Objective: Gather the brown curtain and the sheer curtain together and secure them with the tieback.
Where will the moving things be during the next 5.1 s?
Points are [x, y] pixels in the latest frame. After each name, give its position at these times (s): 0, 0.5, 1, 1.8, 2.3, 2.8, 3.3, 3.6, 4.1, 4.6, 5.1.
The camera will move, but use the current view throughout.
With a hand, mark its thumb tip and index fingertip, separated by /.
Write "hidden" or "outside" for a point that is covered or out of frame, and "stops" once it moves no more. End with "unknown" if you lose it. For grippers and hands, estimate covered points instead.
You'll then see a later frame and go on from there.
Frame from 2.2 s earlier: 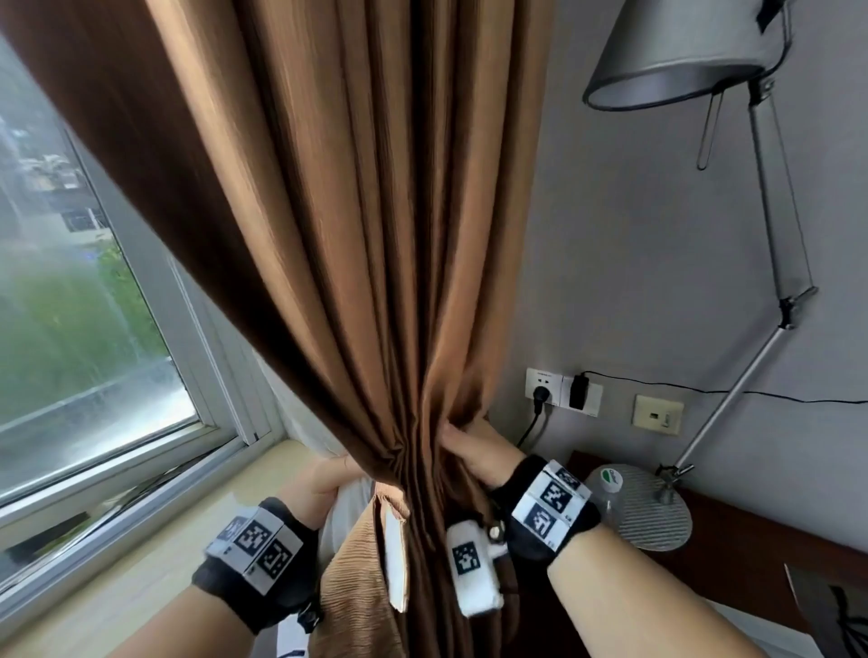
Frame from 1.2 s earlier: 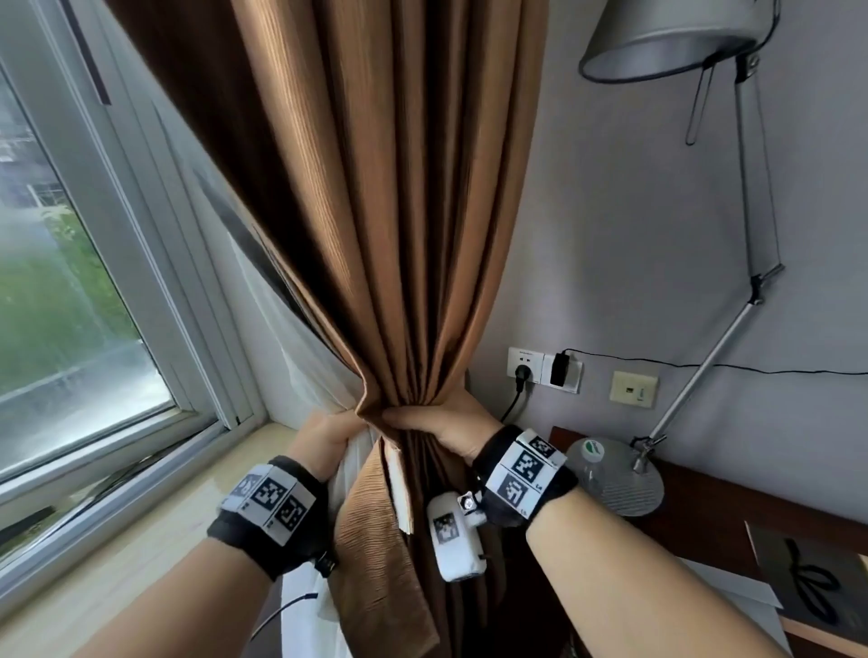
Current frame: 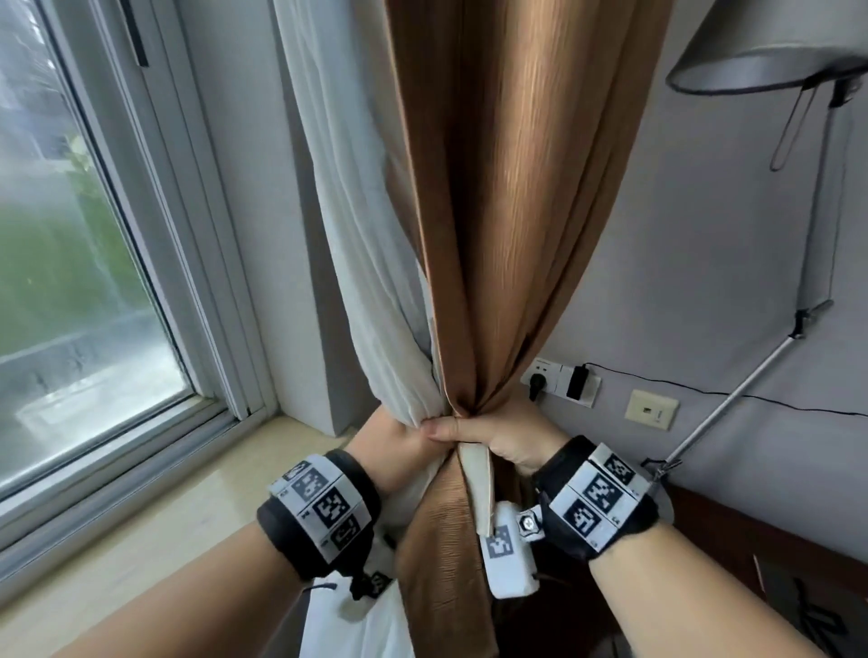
brown curtain: [502, 244] [499, 232] [489, 226] [481, 228] [482, 238] [509, 239] [484, 244] [486, 253] [471, 245] [448, 236] [467, 228]
white sheer curtain: [373, 271] [369, 270] [367, 266] [362, 271] [359, 283] [376, 281] [356, 294] [365, 300] [347, 286] [331, 275] [349, 268]
brown fabric tieback: [445, 556] [415, 539] [391, 525] [393, 448] [393, 456] [408, 475] [396, 486] [408, 481] [395, 469] [496, 414] [502, 426]
left hand: [433, 399]/[424, 388] [337, 378]/[300, 345] [419, 432]/[383, 374] [373, 476]/[381, 457] [367, 388]/[369, 359] [424, 393]/[450, 384] [462, 430]/[461, 382] [462, 408]/[454, 378] [441, 397]/[430, 359] [420, 380]/[406, 350] [437, 344]/[410, 331]
right hand: [424, 430]/[428, 394] [408, 415]/[417, 385] [402, 393]/[413, 365] [398, 387]/[413, 354] [392, 411]/[405, 366] [416, 420]/[424, 374] [404, 425]/[406, 389] [424, 431]/[408, 412] [455, 404]/[444, 381] [505, 424]/[524, 429] [527, 434]/[499, 419]

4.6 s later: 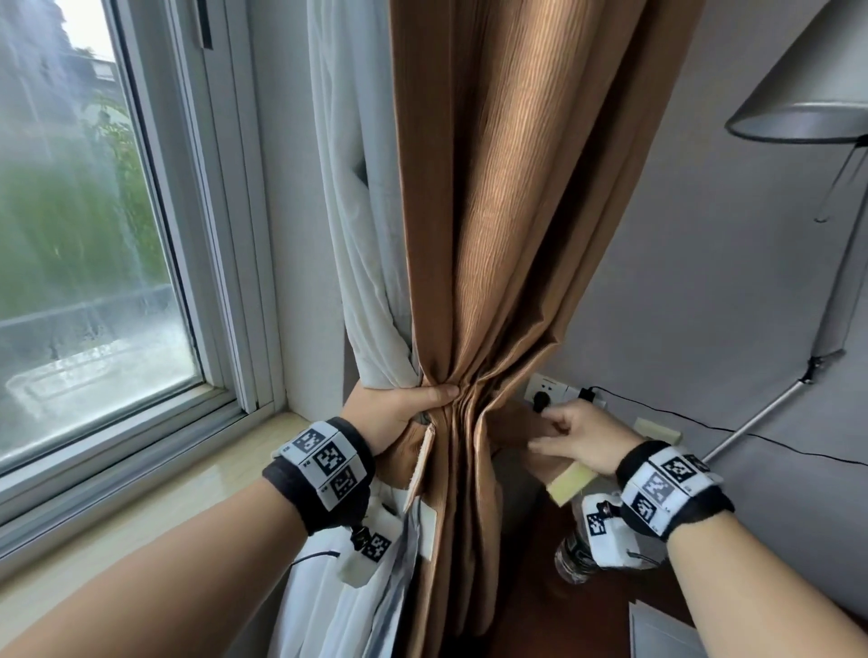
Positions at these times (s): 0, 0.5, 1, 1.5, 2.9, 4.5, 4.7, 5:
brown curtain: [495, 251] [512, 244] [556, 241] [570, 234] [568, 230] [552, 230] [551, 222] [509, 217]
white sheer curtain: [373, 278] [387, 272] [423, 276] [428, 274] [430, 278] [402, 276] [413, 277] [367, 300]
brown fabric tieback: [522, 434] [534, 446] [497, 471] [480, 457] [476, 441] [466, 456] stops
left hand: [452, 393]/[440, 361] [470, 358]/[441, 342] [495, 364]/[468, 361] [501, 367]/[473, 360] [500, 373]/[476, 365] [433, 383]/[445, 397] [444, 379]/[464, 393] [411, 386]/[403, 417]
right hand: [525, 444]/[544, 450] [557, 458]/[533, 440] [525, 483]/[492, 469] [484, 457]/[476, 469] [478, 419]/[506, 430] unknown

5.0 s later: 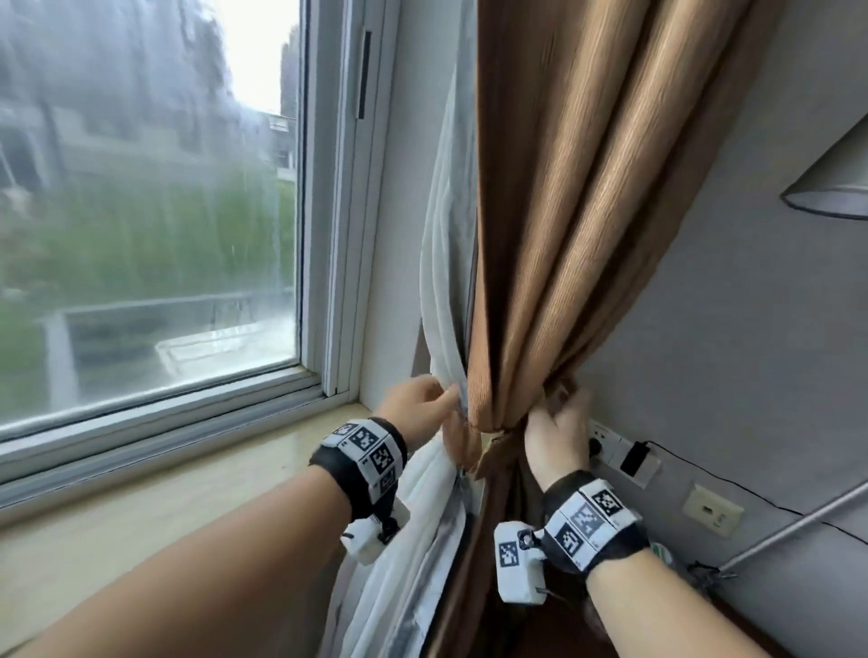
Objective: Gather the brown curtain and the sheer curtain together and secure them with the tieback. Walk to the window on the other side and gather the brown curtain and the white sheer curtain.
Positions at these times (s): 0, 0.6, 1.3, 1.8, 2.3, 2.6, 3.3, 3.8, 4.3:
white sheer curtain: [442, 312] outside hidden hidden hidden hidden hidden hidden hidden
left hand: [467, 381]/[456, 410] [118, 453]/[109, 496] unknown
right hand: [537, 387]/[556, 376] [274, 398]/[272, 439] unknown

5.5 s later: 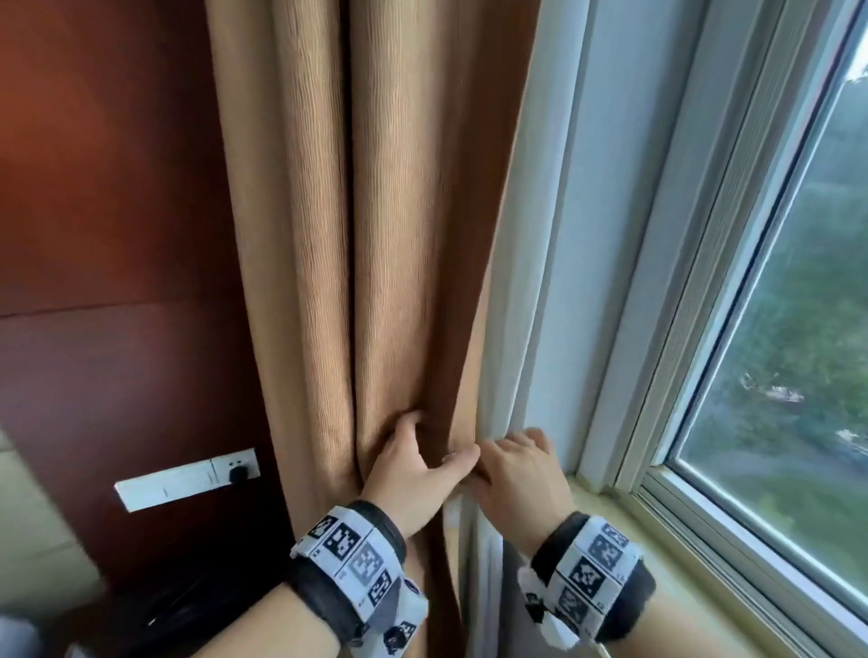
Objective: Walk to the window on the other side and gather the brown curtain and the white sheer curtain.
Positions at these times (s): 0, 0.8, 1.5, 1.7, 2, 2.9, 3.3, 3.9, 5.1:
brown curtain: [373, 285] [378, 303] [358, 303] [341, 297] [320, 265] stops
white sheer curtain: [518, 285] [518, 285] [518, 285] [518, 285] [508, 305] [506, 296] [493, 294] [514, 299] [523, 297]
brown fabric tieback: [464, 495] [401, 474] [349, 453] stops
left hand: [476, 447]/[429, 414] [404, 489]/[414, 458] [435, 428]/[419, 415] [435, 434]/[426, 430] [465, 437]/[456, 432] [484, 423]/[471, 415] [502, 471]/[513, 474] [480, 411]/[451, 384] [480, 403]/[448, 371]
right hand: [474, 481]/[484, 483] [420, 463]/[429, 438] [452, 499]/[440, 477] [504, 449]/[526, 432] [542, 430]/[547, 453] [552, 424]/[549, 462] [491, 440]/[501, 462] [552, 435]/[561, 475] [549, 432]/[559, 477]

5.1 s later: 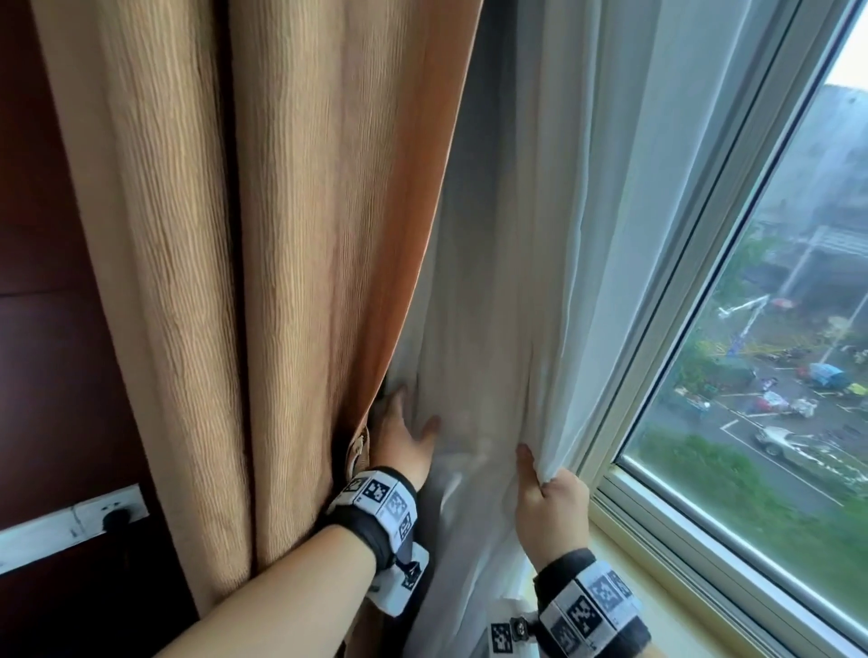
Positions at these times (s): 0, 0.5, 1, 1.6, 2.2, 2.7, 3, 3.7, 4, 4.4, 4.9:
brown curtain: [258, 285] [258, 285] [258, 285] [258, 285] [258, 285] [258, 285] [258, 285] [321, 303] [286, 324] [334, 344] [426, 419]
white sheer curtain: [522, 312] [547, 313] [538, 315] [528, 313] [546, 302] [544, 306] [523, 309] [534, 323] [522, 326] [504, 331] [557, 369]
brown fabric tieback: [358, 454] [358, 454] [358, 454] [358, 454] [358, 454] [358, 454] [358, 454] [388, 473] [364, 478] [374, 597] outside
left hand: [440, 418]/[400, 382] [478, 438]/[472, 442] [459, 475]/[485, 462] [402, 401]/[377, 388] [479, 481]/[496, 486] [461, 442]/[450, 420] [504, 487]/[492, 448] [412, 470]/[366, 475] [368, 462]/[362, 480] [331, 530]/[358, 538] [397, 588]/[437, 605]
right hand: [522, 450]/[538, 501] [538, 451]/[540, 492] [520, 440]/[522, 486] [535, 446]/[544, 494] [512, 456]/[501, 464] [515, 445]/[513, 479] [472, 461]/[465, 468] [485, 496]/[477, 503] [470, 508]/[466, 520] [451, 505]/[449, 510] [446, 610]/[391, 543]

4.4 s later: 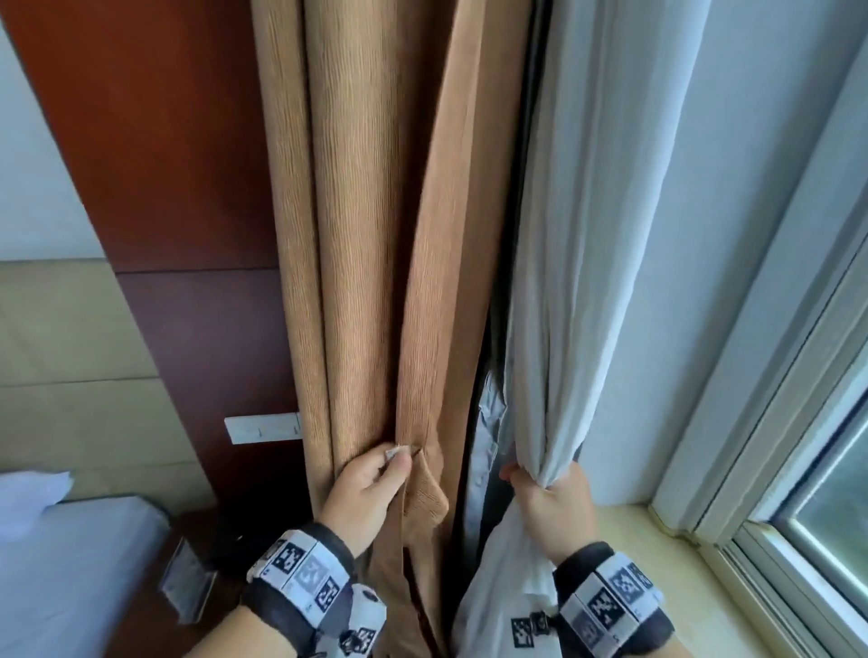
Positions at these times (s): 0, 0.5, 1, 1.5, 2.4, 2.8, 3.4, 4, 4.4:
brown curtain: [387, 285] [379, 312] [393, 314] [392, 315] [407, 334] [409, 332] [399, 294] [363, 274] [306, 264]
white sheer curtain: [570, 312] [551, 324] [572, 321] [589, 311] [613, 317] [584, 316] [594, 288] [616, 274] [568, 270]
brown fabric tieback: [418, 502] [439, 589] [444, 580] [436, 588] [454, 578] [432, 579] [418, 545] [375, 513] [304, 515]
left hand: [408, 452]/[425, 464] [441, 509]/[461, 528] [370, 494]/[341, 474] [455, 501]/[455, 510] [333, 465]/[290, 428] [439, 470]/[439, 472] [432, 475]/[434, 448] [369, 439]/[353, 412] [375, 451]/[382, 468]
right hand: [514, 473]/[515, 479] [449, 516]/[440, 468] [464, 502]/[473, 468] [465, 506]/[475, 475] [473, 490]/[483, 453] [449, 490]/[456, 459] [449, 476]/[459, 445] [447, 461]/[466, 431] [391, 475]/[419, 436]

